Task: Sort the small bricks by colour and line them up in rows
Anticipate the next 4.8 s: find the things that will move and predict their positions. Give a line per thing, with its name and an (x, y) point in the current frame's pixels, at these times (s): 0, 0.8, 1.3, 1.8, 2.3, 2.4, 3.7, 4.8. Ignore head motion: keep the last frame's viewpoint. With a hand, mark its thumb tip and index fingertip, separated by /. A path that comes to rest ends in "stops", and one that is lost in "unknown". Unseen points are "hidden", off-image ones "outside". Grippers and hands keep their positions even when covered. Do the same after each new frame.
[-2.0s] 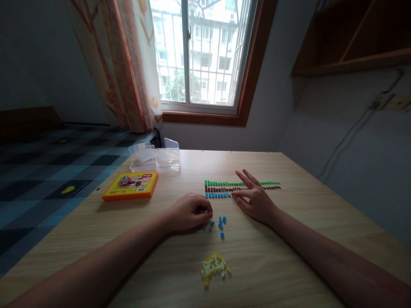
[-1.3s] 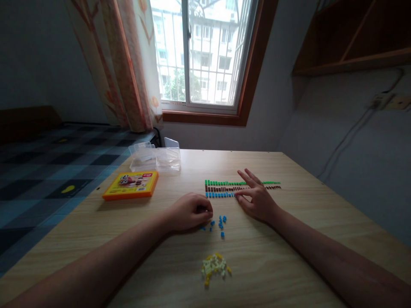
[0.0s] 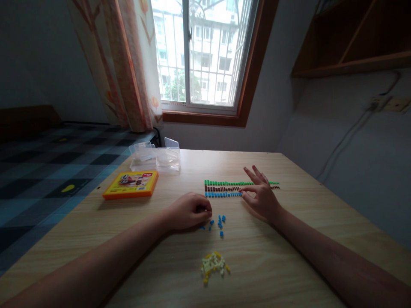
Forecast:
small blue brick: (222, 234) (222, 234) (222, 234) (222, 235) (229, 227) (233, 218) (233, 212) (233, 212)
right hand: (244, 193)/(239, 194) (246, 192)/(241, 194) (232, 231)/(225, 232) (227, 236)/(224, 237) (234, 227)/(230, 231) (237, 220)/(235, 225) (243, 193)/(238, 199) (243, 200)/(237, 205)

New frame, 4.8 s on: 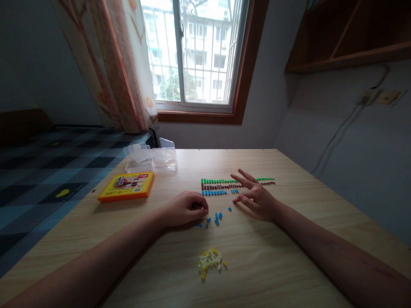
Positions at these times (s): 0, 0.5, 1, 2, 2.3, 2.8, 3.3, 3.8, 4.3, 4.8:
small blue brick: (230, 210) (232, 207) (235, 202) stops
right hand: (239, 197)/(234, 203) (236, 202)/(230, 208) (236, 190)/(228, 192) (239, 189)/(231, 193) (243, 194)/(238, 202) (239, 190)/(233, 190) (241, 189)/(235, 190) (242, 188)/(238, 192) (239, 191)/(231, 191) (241, 189)/(236, 192)

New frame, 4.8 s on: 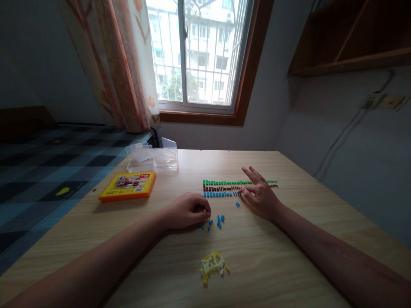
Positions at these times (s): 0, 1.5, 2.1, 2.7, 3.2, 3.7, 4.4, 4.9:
small blue brick: (238, 204) (238, 204) (238, 204) (238, 204) (243, 203) (243, 192) stops
left hand: (208, 216)/(208, 220) (208, 216)/(208, 220) (208, 216)/(208, 220) (208, 216)/(208, 219) (209, 216)/(207, 219) (209, 215)/(207, 219) (207, 216)/(207, 219) (210, 213)/(219, 215)
right hand: (243, 192)/(238, 194) (244, 198)/(238, 204) (240, 195)/(234, 197) (243, 191)/(236, 193) (245, 204)/(242, 209) (245, 193)/(242, 194) (237, 202)/(233, 204) (228, 218)/(222, 219)

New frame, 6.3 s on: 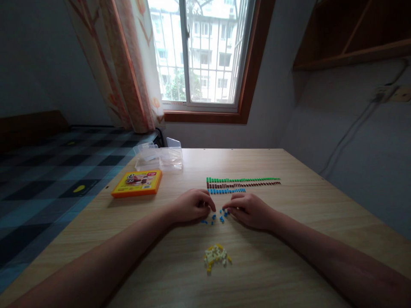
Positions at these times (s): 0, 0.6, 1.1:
left hand: (207, 210)/(215, 214) (208, 214)/(206, 211) (206, 220)/(207, 218)

